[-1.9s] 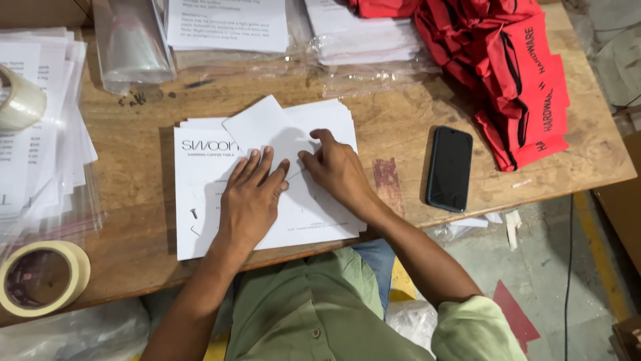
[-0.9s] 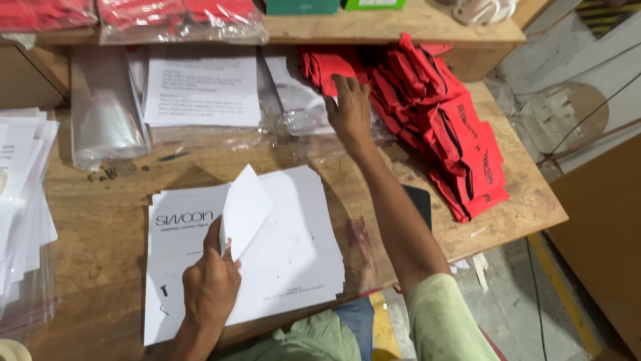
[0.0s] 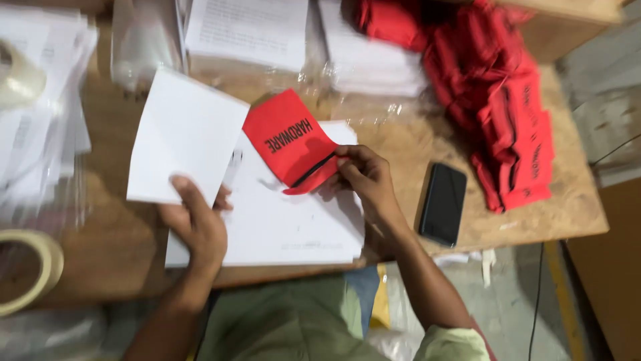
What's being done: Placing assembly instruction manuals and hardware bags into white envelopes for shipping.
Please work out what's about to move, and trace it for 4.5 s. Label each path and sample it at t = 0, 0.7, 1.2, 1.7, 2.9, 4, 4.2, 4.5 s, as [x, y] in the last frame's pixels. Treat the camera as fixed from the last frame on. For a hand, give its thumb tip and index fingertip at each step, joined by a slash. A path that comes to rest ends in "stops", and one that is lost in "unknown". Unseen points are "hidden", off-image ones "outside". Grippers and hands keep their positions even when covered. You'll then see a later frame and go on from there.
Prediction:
folded white paper: [187, 137] [388, 150] [351, 170] [351, 170] [381, 140] [349, 222] stops
red HARDWARE pouch: [290, 140] [282, 157] [299, 156] [293, 159] [291, 166] [267, 180] [273, 178] [272, 175]
left hand: [177, 179]/[190, 167] [334, 196]/[327, 162] [334, 190]/[333, 180] [337, 198]/[336, 178] [312, 194]/[307, 185] [304, 200]/[304, 191] [304, 202]/[303, 191] [308, 207]/[310, 193]
right hand: [350, 154]/[343, 147] [388, 174]/[411, 147] [347, 186]/[337, 185] [346, 190]/[331, 193] [367, 160]/[364, 157] [356, 245]/[359, 223] [351, 254]/[351, 231] [350, 240]/[351, 224]

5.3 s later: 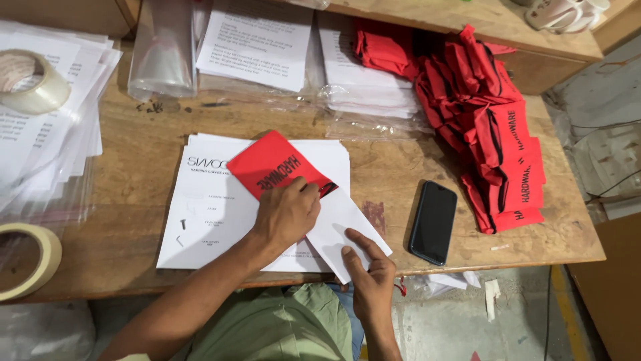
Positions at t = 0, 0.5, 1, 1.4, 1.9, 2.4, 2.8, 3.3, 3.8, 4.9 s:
folded white paper: [343, 231] [333, 230] [326, 237] [331, 230] [328, 222] [340, 230] hidden hidden hidden hidden
red HARDWARE pouch: [279, 173] [273, 170] [275, 168] [296, 170] [293, 173] [310, 188] [304, 197] [396, 169] [503, 154] hidden
Swoon coffee table assembly sheet: [245, 209] [245, 209] [245, 209] [245, 209] [245, 209] [245, 209] [245, 209] [258, 206] [255, 209] [256, 195]
left hand: [315, 196]/[310, 198] [315, 198]/[310, 198] [324, 192]/[323, 191] [298, 220]/[304, 210] [303, 219]/[309, 211] [323, 234]/[325, 226] [319, 241]/[323, 233] [313, 247]/[317, 234] [311, 252]/[316, 238] [319, 277]/[331, 244]
right hand: [345, 250]/[344, 234] [333, 249]/[333, 233] [324, 261]/[317, 242] [333, 241]/[329, 227] [340, 241]/[352, 220] [337, 234]/[370, 205] [337, 235]/[348, 213] [417, 228]/[424, 199] [486, 157]/[504, 153] [349, 126]/[348, 114]

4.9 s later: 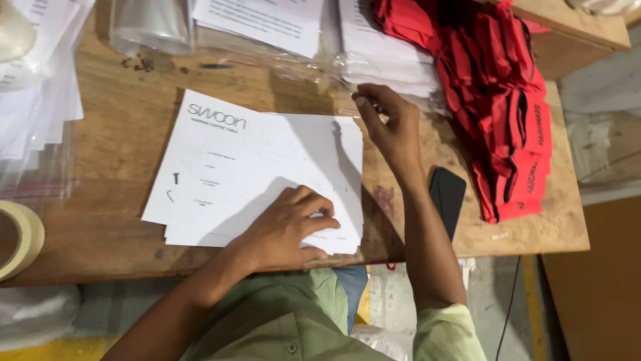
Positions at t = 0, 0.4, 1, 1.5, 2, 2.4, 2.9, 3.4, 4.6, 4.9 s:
Swoon text letter sheet: [260, 20] [260, 20] [258, 16] [346, 28] [335, 142] [331, 135] [342, 142] [355, 140] [411, 189] [361, 226]
Swoon coffee table assembly sheet: [255, 172] [249, 173] [247, 167] [256, 169] [268, 209] [272, 210] [268, 202] [257, 191] [256, 170] [273, 175]
left hand: [321, 260]/[335, 227] [321, 262]/[335, 227] [318, 260]/[331, 227] [330, 221]/[329, 215] [310, 206]/[309, 188] [321, 216]/[328, 207] [327, 212]/[328, 205] [317, 208]/[324, 198] [285, 195]/[289, 181] [308, 235]/[326, 236]
right hand: [361, 100]/[361, 86] [285, 60]/[283, 14] [294, 31]/[289, 20] [379, 46]/[367, 30] [411, 174]/[412, 164] [412, 168]/[412, 147] [402, 167]/[415, 141] [409, 158]/[409, 148] [451, 224]/[460, 208] [404, 219]/[404, 201]

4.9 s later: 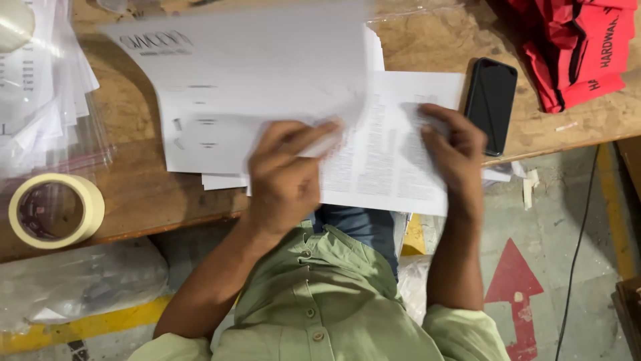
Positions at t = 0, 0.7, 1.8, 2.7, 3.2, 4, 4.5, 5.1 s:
Swoon text letter sheet: [376, 143] [420, 83] hidden hidden hidden hidden hidden hidden
Swoon coffee table assembly sheet: [255, 85] [348, 131] [335, 150] [336, 143] [334, 144] [320, 136] [319, 135] [329, 137]
left hand: [310, 152]/[329, 150] [238, 104]/[206, 67] [253, 101]/[246, 74] [250, 97]/[250, 71] [242, 95]/[239, 63] [221, 101]/[228, 78] [220, 102]/[224, 79] [232, 95]/[231, 72]
right hand: [426, 128]/[424, 108] [417, 124]/[416, 123] [406, 119]/[402, 122] [407, 108]/[412, 119] [400, 95]/[422, 52] [395, 203]/[420, 142] [396, 199]/[416, 141] [404, 202]/[433, 137]

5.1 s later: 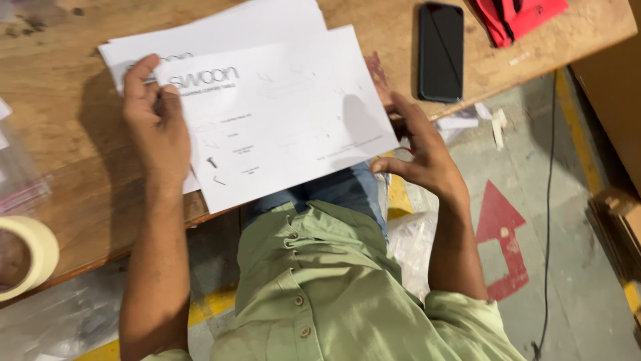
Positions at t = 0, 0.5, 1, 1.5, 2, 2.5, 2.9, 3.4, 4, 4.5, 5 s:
Swoon coffee table assembly sheet: [280, 117] [291, 110] [256, 108] [291, 99] [287, 101] [289, 96] [290, 98] [289, 97] [286, 106] [248, 125] [242, 129]
left hand: [165, 89]/[156, 63] [172, 84]/[158, 63] [176, 87]/[165, 64] [177, 90]/[175, 75] [175, 89]/[173, 78] [174, 86]/[174, 78] [176, 86]/[176, 81] [174, 86]/[177, 82] [175, 87]/[171, 73] [159, 87]/[161, 72] [168, 88]/[167, 73]
right hand: [370, 171]/[388, 99] [371, 129]/[366, 123] [330, 145]/[293, 111] [327, 130]/[376, 77] [317, 166]/[397, 90] [315, 164]/[400, 92] [310, 172]/[401, 104] [296, 195]/[369, 126] [341, 109]/[397, 62] [283, 194]/[263, 189] [270, 203]/[231, 199]

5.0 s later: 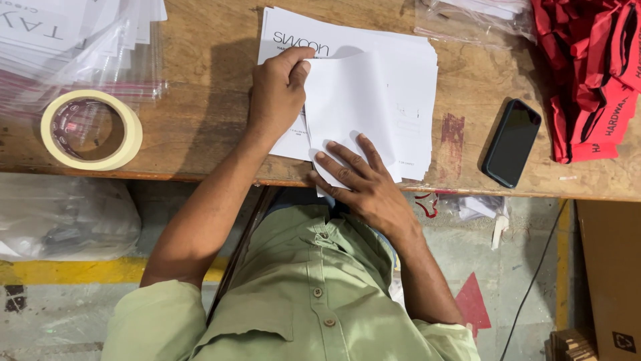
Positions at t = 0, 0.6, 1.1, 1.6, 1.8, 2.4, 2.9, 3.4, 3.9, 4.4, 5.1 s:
Swoon coffee table assembly sheet: [351, 122] [352, 131] [355, 132] [359, 125] [359, 131] [411, 73] [404, 75] [356, 76] [357, 77] [355, 77] [364, 74]
left hand: [310, 62]/[314, 50] [309, 70]/[316, 58] [313, 76]/[316, 57] [312, 73]/[316, 56] [309, 71]/[314, 55] [383, 131]/[396, 102] [359, 133]/[355, 120] [343, 138]/[340, 125] [340, 136]/[336, 122] [343, 136]/[339, 119] [341, 130]/[357, 119]
right hand: [337, 194]/[310, 175] [343, 129]/[364, 78] [353, 105]/[384, 60] [373, 191]/[400, 157] [402, 199]/[402, 185] [410, 102]/[410, 81] [413, 105]/[421, 77] [373, 112]/[357, 78] [378, 116]/[355, 81] [368, 119]/[346, 88] [410, 119]/[425, 90]

